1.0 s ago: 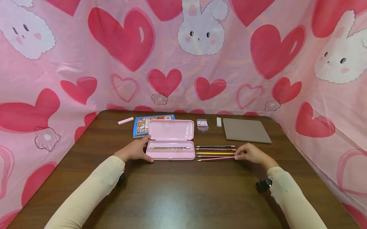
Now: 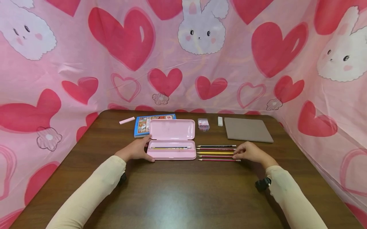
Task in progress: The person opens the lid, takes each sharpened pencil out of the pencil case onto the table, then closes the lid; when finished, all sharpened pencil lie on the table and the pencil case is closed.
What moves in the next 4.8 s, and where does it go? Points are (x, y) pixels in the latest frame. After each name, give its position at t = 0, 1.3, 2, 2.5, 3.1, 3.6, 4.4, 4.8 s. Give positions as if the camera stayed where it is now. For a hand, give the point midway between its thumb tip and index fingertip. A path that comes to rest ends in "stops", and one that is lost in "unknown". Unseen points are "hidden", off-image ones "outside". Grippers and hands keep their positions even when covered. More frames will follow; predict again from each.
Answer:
dark blue pencil: (173, 148) (173, 148) (172, 148) (172, 147) (178, 143) (192, 140) (204, 146) (212, 151)
right hand: (234, 158) (192, 146) (189, 150) (190, 150) (196, 145) (209, 144) (223, 149) (232, 154)

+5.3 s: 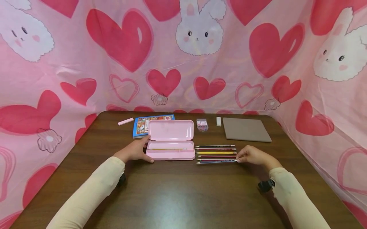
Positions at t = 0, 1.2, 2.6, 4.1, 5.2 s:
pale yellow pencil: (169, 149) (169, 149) (169, 149) (170, 148) (194, 144)
right hand: (239, 163) (227, 155) (189, 148) (186, 150) (212, 146)

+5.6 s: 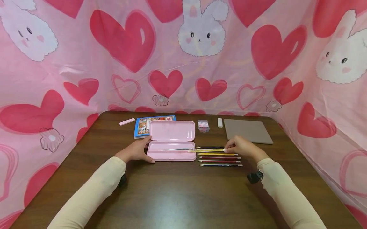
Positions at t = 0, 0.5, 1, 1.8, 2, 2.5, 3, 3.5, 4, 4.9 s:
pale yellow pencil: (207, 151) (219, 163) (221, 168) (220, 170) (221, 169) (217, 174) stops
right hand: (226, 153) (239, 165) (242, 172) (241, 174) (241, 174) (230, 165) (209, 154) (194, 148) (190, 150) (190, 151)

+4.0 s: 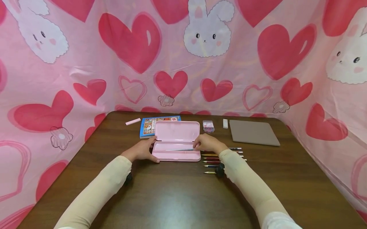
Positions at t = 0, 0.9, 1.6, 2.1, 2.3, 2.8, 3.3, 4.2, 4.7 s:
teal pencil: (179, 150) (177, 148) (187, 148) (201, 149) (206, 153) (215, 159) (223, 170) (226, 177) (225, 178)
right hand: (194, 151) (195, 151) (208, 150) (222, 153) (228, 156) (238, 164) (248, 174) (252, 181) (248, 178)

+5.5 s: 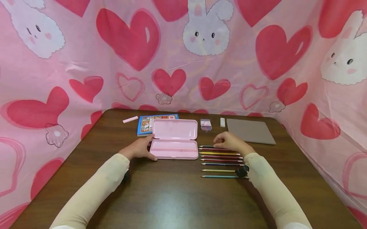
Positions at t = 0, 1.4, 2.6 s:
left hand: (156, 147) (154, 145) (166, 149)
right hand: (215, 147) (196, 129) (186, 151)

